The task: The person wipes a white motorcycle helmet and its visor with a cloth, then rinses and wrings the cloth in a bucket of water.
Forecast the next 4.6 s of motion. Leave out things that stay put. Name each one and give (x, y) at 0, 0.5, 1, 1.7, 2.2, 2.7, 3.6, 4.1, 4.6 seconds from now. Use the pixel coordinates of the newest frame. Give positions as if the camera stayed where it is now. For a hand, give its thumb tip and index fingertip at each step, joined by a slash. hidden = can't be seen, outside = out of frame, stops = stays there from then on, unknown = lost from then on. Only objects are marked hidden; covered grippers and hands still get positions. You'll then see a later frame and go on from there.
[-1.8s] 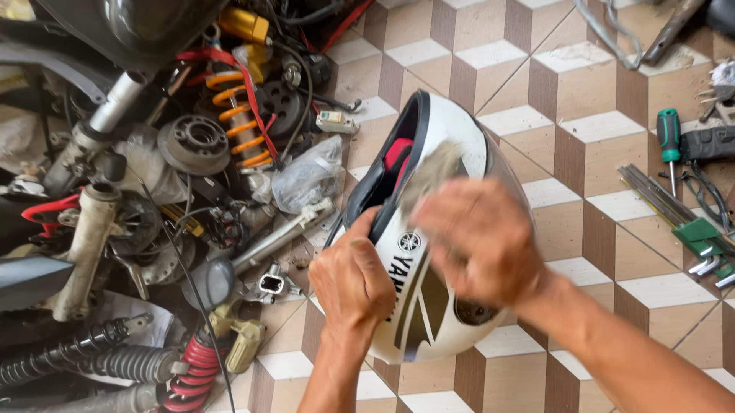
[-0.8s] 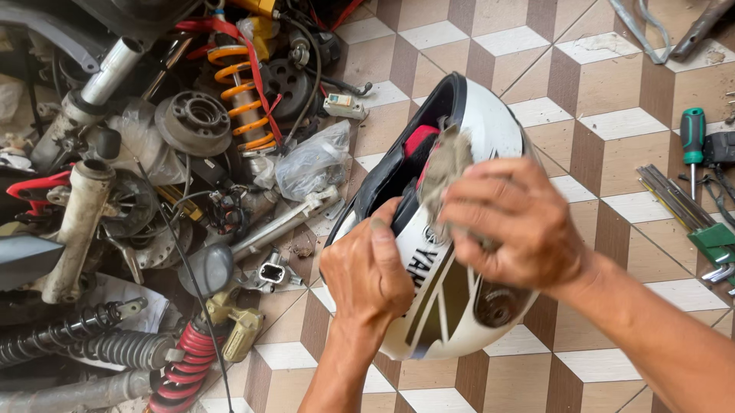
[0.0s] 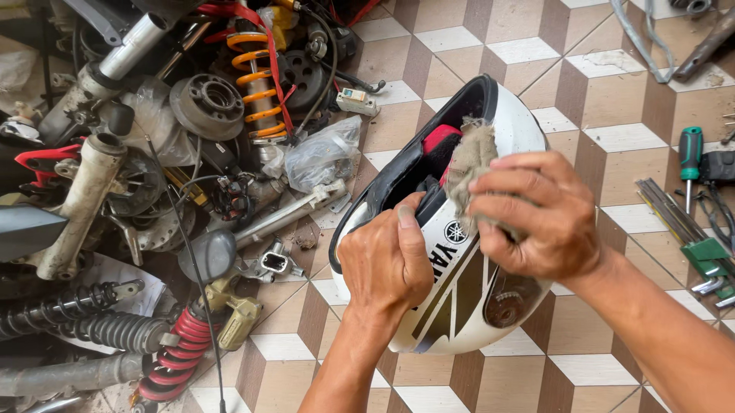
white Yamaha motorcycle helmet: (446, 220) (444, 222) (446, 216) (444, 214) (454, 213) (449, 215) (458, 240) (445, 244) (442, 246)
gray-beige cloth: (472, 172) (465, 184) (505, 138) (504, 133) (441, 222) (494, 147) (432, 286) (536, 200) (499, 234)
left hand: (405, 209)/(423, 194) (399, 209)/(420, 195) (385, 215)/(401, 205) (385, 216)/(398, 220) (373, 222)/(391, 219) (373, 224)/(392, 219) (398, 227)/(403, 202) (437, 215)/(412, 212) (434, 206)/(405, 204)
right hand: (476, 215)/(475, 212) (476, 230)/(466, 222) (502, 163)/(495, 154) (493, 183)/(477, 164) (471, 262)/(462, 255) (495, 205)/(487, 193) (448, 331)/(442, 299) (540, 203)/(531, 187) (519, 264)/(511, 260)

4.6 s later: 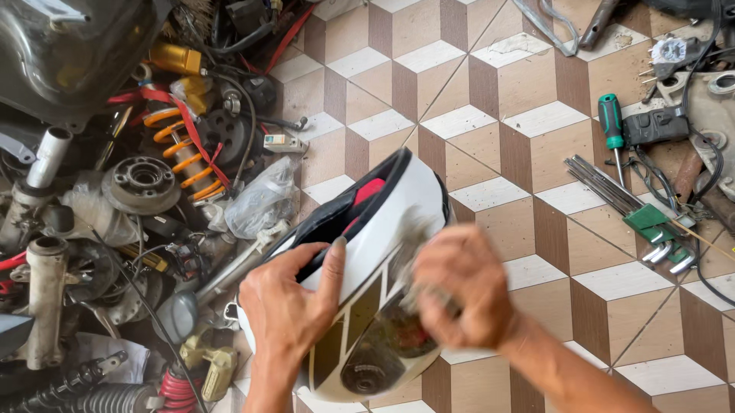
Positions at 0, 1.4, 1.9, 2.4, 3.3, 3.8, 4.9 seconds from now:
white Yamaha motorcycle helmet: (362, 279) (362, 273) (367, 279) (358, 295) (334, 315) (317, 319) (332, 329)
gray-beige cloth: (413, 255) (340, 239) (396, 155) (435, 233) outside outside (276, 254)
left hand: (339, 245)/(323, 245) (298, 242)/(316, 241) (316, 257)/(298, 255) (278, 306)/(272, 300) outside/(273, 391) outside outside
right hand: (437, 282)/(431, 278) (355, 276)/(351, 264) (389, 145)/(388, 144) (444, 212)/(427, 224) outside outside/(276, 411) (280, 278)/(269, 260)

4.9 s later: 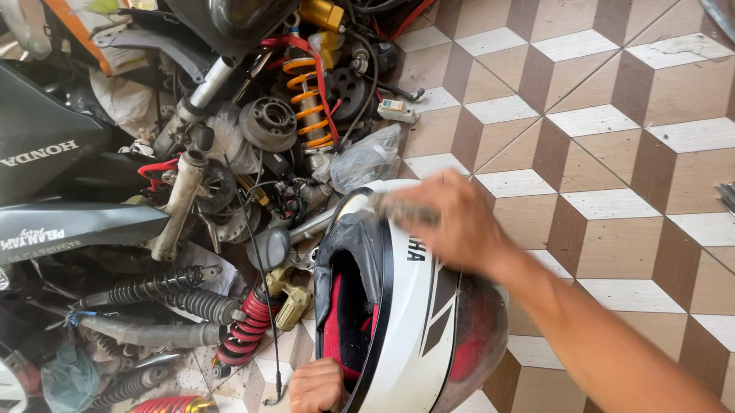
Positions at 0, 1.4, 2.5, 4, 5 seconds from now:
white Yamaha motorcycle helmet: (408, 298) (386, 281) (445, 304) (453, 285) (484, 288)
gray-beige cloth: (396, 211) (393, 172) (388, 306) (438, 224) (498, 182)
left hand: (341, 405)/(330, 398) (322, 363)/(318, 343) (327, 232)/(346, 249) (367, 185)/(357, 209) (430, 178)/(408, 167)
right hand: (395, 233)/(388, 214) (391, 170)/(404, 175) (428, 367)/(412, 348) (440, 273)/(435, 241) (507, 207)/(497, 178)

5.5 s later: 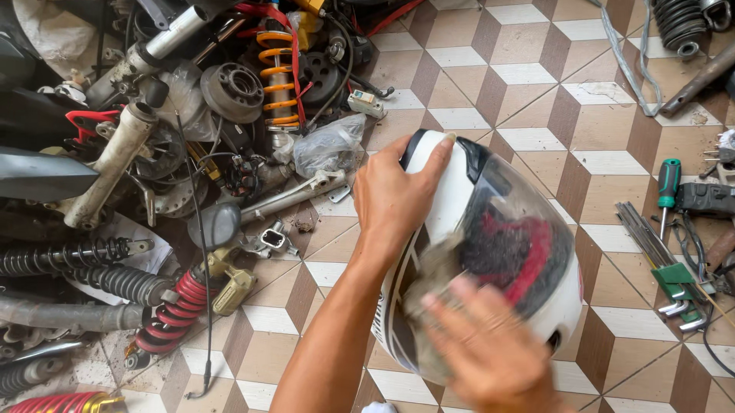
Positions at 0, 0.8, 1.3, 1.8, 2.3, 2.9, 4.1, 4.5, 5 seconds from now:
white Yamaha motorcycle helmet: (477, 258) (464, 207) (426, 209) (438, 213) (435, 207) (435, 205) (432, 203) (434, 197) (427, 204)
gray-beige cloth: (432, 293) (501, 326) (503, 288) (521, 282) (517, 277) (520, 276) (521, 267) (517, 264) (396, 270)
left hand: (449, 141)/(429, 147) (370, 169)/(385, 173) (317, 235)/(338, 223) (346, 262)/(364, 247) (342, 262)/(358, 246) (344, 260)/(359, 246) (338, 253)/(354, 241) (340, 249)/(355, 235) (327, 252)/(353, 241)
right hand: (452, 353)/(440, 321) (511, 348)/(517, 329) (486, 283)/(502, 272) (486, 261)/(518, 252) (480, 263)/(514, 249) (477, 264)/(515, 247) (482, 257)/(514, 243) (495, 254)/(525, 236) (407, 289)/(408, 266)

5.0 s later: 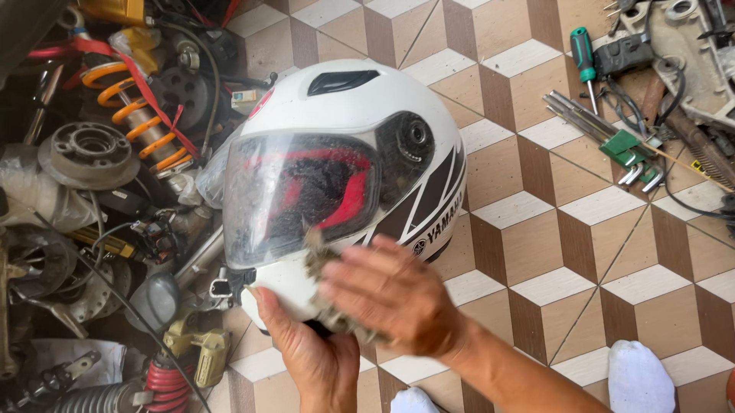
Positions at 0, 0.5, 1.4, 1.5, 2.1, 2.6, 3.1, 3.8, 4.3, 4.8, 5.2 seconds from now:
white Yamaha motorcycle helmet: (345, 189) (343, 186) (342, 181) (342, 181) (338, 190) (330, 192) (331, 190) (329, 192) (335, 191) (350, 187) (364, 234)
gray-beige cloth: (327, 287) (469, 172) (467, 166) (471, 165) (362, 222) (454, 168) (460, 162) (461, 161) (404, 197) (303, 333) (483, 254)
left hand: (255, 296)/(289, 262) (254, 289)/(278, 261) (255, 289)/(274, 262) (254, 290)/(272, 262) (242, 296)/(267, 262) (228, 296)/(256, 264) (231, 295)/(259, 266) (227, 299)/(253, 270) (238, 299)/(266, 265) (257, 309)/(291, 280) (271, 344)/(293, 303)
right hand: (349, 300)/(336, 278) (440, 186)/(461, 126) (425, 197)/(458, 125) (426, 197)/(458, 126) (387, 250)/(374, 237) (425, 179)/(432, 134) (426, 174)/(433, 132) (434, 170)/(437, 139) (391, 235)/(393, 199) (320, 341)/(303, 324) (509, 213)/(487, 205)

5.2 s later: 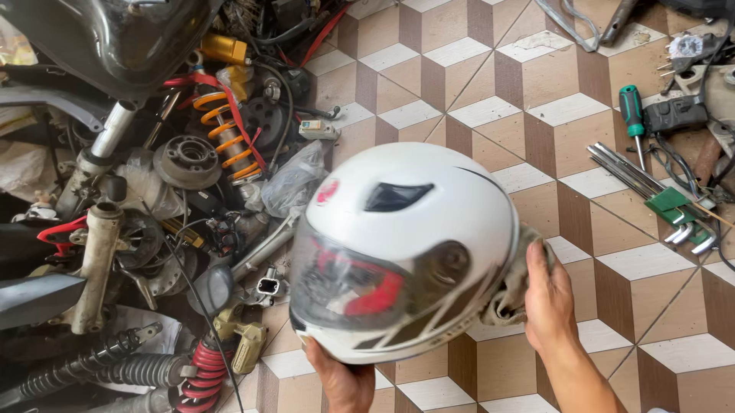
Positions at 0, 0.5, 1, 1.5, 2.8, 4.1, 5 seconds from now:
white Yamaha motorcycle helmet: (402, 252) (471, 259) (393, 283) (371, 288) (506, 241) (474, 223) (508, 240)
gray-beige cloth: (513, 285) (512, 288) (511, 291) (493, 303) (614, 138) (465, 282) (497, 207)
left hand: (307, 340)/(329, 308) (348, 335)/(373, 310) (304, 315)/(323, 300) (314, 285)/(327, 273) (526, 384)/(519, 338) (410, 305)/(437, 283) (438, 312)/(458, 304)
right hand: (541, 248)/(521, 239) (549, 256)/(547, 249) (510, 259)/(495, 248) (485, 293)/(491, 261) (625, 158)/(631, 124) (473, 310)/(463, 278) (501, 225)/(487, 199)

